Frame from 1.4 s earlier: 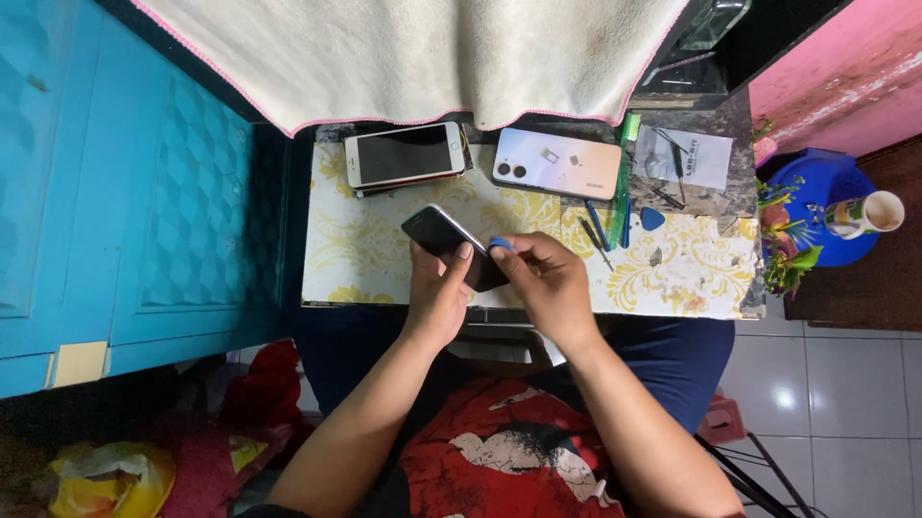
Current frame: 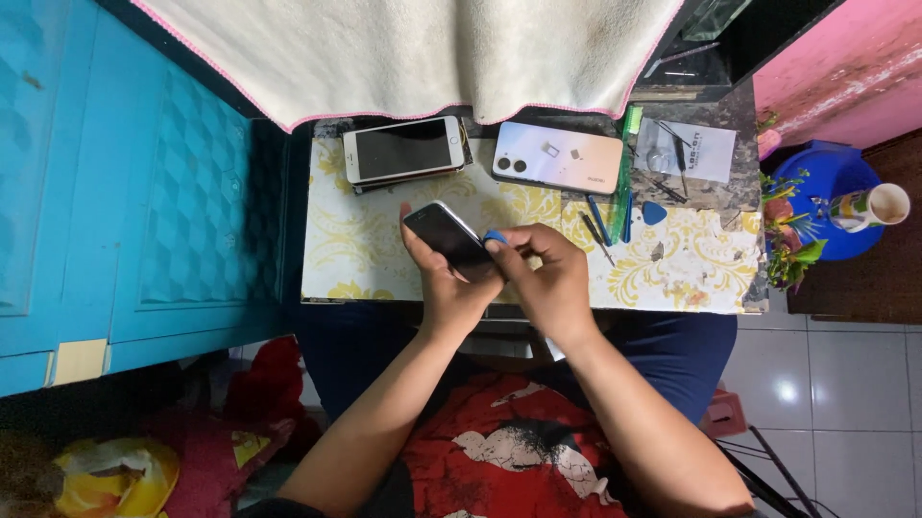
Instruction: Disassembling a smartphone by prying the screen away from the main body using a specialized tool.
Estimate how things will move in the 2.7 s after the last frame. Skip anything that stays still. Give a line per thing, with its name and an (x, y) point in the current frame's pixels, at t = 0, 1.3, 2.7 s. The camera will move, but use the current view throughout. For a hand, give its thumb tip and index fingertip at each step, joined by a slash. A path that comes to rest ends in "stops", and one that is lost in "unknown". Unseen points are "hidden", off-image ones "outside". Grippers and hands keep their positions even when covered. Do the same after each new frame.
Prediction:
blue plastic pry pick: (494, 239) (480, 235) (488, 218)
right hand: (492, 246)/(498, 241) (479, 239)/(490, 245) (482, 226)/(488, 224)

